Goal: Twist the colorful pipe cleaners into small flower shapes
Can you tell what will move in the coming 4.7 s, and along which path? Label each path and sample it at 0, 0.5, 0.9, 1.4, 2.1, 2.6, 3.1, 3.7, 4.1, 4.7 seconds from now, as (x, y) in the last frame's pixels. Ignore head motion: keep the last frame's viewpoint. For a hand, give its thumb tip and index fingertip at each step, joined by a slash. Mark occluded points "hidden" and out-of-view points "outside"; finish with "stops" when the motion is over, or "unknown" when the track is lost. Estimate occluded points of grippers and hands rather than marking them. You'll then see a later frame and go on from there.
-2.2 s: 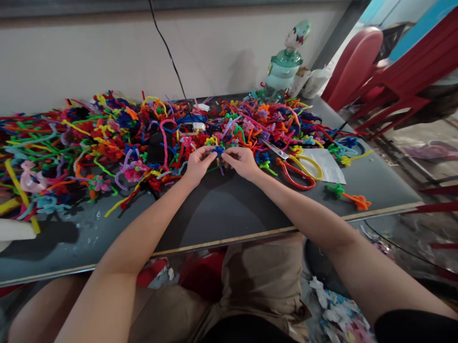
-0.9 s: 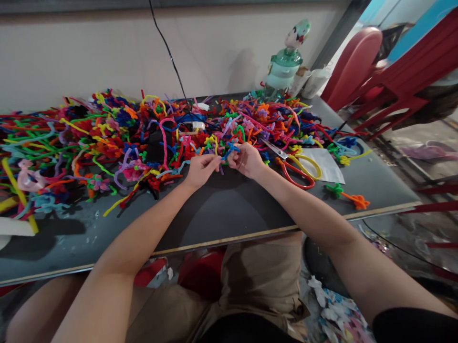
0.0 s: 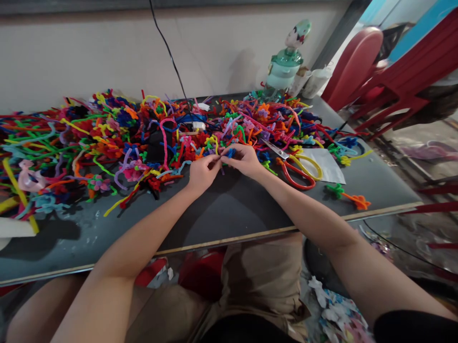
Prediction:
pink pipe cleaner: (164, 135) (164, 135) (164, 135) (164, 135) (164, 135) (164, 135) (159, 123) (188, 116) (248, 131) (231, 148)
left hand: (223, 160)/(222, 160) (222, 162)/(222, 163) (212, 156)/(212, 158) (216, 163)/(219, 161) (220, 172)/(220, 171) (211, 162)/(211, 162) (169, 138)/(152, 126) (182, 140)/(184, 130) (216, 170)/(228, 164) (212, 157)/(210, 155)
right hand: (220, 159)/(223, 156) (223, 153)/(226, 158) (224, 153)/(222, 147) (233, 149)/(226, 134) (220, 162)/(217, 167) (223, 174)/(210, 162) (226, 159)/(214, 153) (220, 160)/(217, 139) (243, 135)/(233, 145) (267, 119)/(255, 133)

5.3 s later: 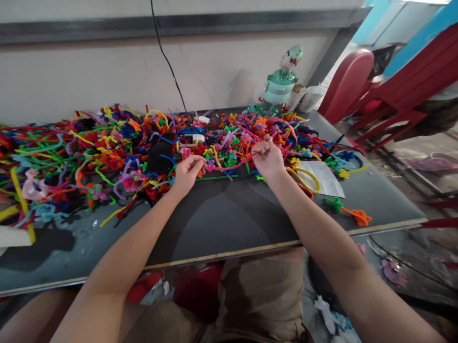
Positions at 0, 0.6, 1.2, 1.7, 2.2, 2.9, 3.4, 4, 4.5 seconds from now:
pink pipe cleaner: (230, 169) (230, 167) (216, 168) stops
left hand: (204, 161)/(206, 163) (210, 172)/(213, 167) (213, 170)/(213, 171) (212, 166)/(212, 169) (213, 170)/(214, 170) (214, 170)/(214, 171) (215, 169)/(214, 171) (216, 166)/(213, 174) (221, 168)/(217, 167)
right hand: (268, 134)/(267, 139) (269, 135)/(267, 139) (228, 161)/(223, 147) (220, 170)/(215, 170) (219, 171)/(214, 174) (217, 170)/(222, 179) (218, 167)/(221, 173) (220, 172)/(221, 178) (218, 169)/(219, 174)

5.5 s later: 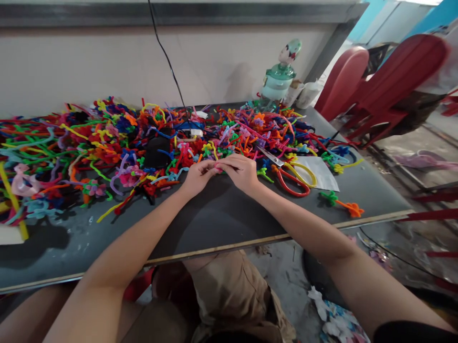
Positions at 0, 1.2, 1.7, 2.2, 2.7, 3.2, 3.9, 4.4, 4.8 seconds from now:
pink pipe cleaner: (217, 169) (215, 162) (218, 163) (215, 165) (219, 160) (217, 159) (216, 161) (216, 160) (217, 164)
left hand: (221, 170)/(219, 172) (214, 160)/(215, 166) (218, 165)/(216, 166) (220, 169)/(218, 172) (212, 164)/(215, 159) (221, 165)/(217, 166) (216, 161)/(216, 162) (216, 162)/(215, 162) (210, 162)/(215, 160)

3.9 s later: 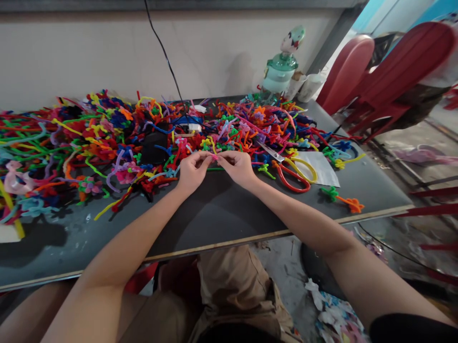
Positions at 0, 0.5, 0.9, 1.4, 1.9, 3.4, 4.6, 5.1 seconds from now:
pink pipe cleaner: (215, 157) (215, 156) (215, 160) (215, 164) (218, 161) (217, 161) (226, 168) (226, 171)
left hand: (214, 156)/(214, 158) (214, 158)/(213, 158) (208, 158)/(214, 155) (211, 165)/(213, 166) (215, 163)/(216, 163) (215, 160)/(214, 166) (204, 153)/(203, 156) (210, 157)/(210, 159)
right hand: (215, 157)/(213, 160) (215, 158)/(214, 162) (213, 161)/(215, 167) (215, 165)/(216, 169) (219, 162)/(219, 166) (216, 158)/(218, 164) (276, 134)/(271, 133) (294, 183)/(295, 169)

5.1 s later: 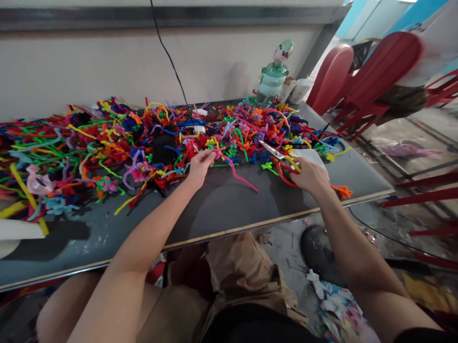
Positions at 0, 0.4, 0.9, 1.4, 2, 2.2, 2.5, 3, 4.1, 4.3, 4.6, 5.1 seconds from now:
pink pipe cleaner: (231, 166) (227, 167) (215, 182) (212, 183) (214, 182) (215, 181) (218, 179) (222, 177) (223, 167) (222, 167) stops
scissors with red and yellow handles: (283, 158) (274, 152) (235, 159) (238, 156) (239, 159) (240, 159) (240, 157) hidden (263, 133) (270, 132) stops
left hand: (217, 153)/(216, 155) (215, 149)/(213, 157) (212, 151)/(208, 157) (210, 153)/(208, 157) (210, 154)/(210, 158) (210, 154)/(210, 158) (211, 151)/(209, 159) (211, 149)/(209, 157) (209, 151)/(208, 155) stops
right hand: (292, 174)/(292, 163) (265, 171)/(268, 167) (234, 173)/(238, 159) (237, 172)/(240, 155) (239, 170)/(249, 163) (240, 168)/(249, 162) (244, 163)/(247, 159) unknown

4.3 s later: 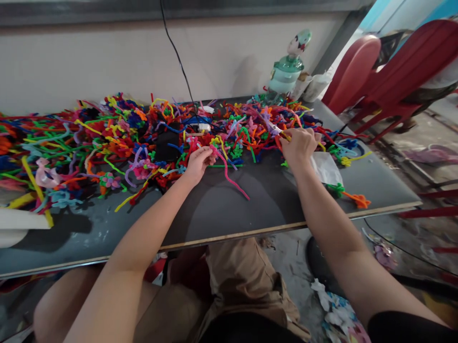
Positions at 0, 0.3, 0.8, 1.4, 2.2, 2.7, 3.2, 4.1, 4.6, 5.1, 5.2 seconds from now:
pink pipe cleaner: (225, 168) (222, 168) (222, 168) (208, 148) (222, 152) (224, 154) (221, 152) (223, 160) (223, 156) (220, 153) (219, 154)
small light green pipe cleaner flower: (285, 165) (279, 170) (272, 175) (256, 183) (256, 183) (256, 183) hidden hidden hidden hidden hidden
left hand: (212, 151)/(210, 155) (209, 149)/(208, 154) (209, 149)/(209, 154) (207, 144)/(206, 148) (220, 154)/(219, 155) (226, 158)/(223, 159) (222, 158)/(217, 155) (215, 158)/(219, 155) (216, 159)/(222, 155) (219, 155)/(218, 161) (218, 155)/(217, 162)
right hand: (282, 134)/(281, 136) (260, 144)/(257, 145) (265, 173)/(263, 167) (216, 151)/(214, 155) (231, 145)/(224, 147) (223, 151)/(219, 154) (222, 155)/(220, 162) (224, 162)/(224, 168) (224, 158)/(225, 163) (221, 155)/(219, 160) (218, 157)/(217, 160)

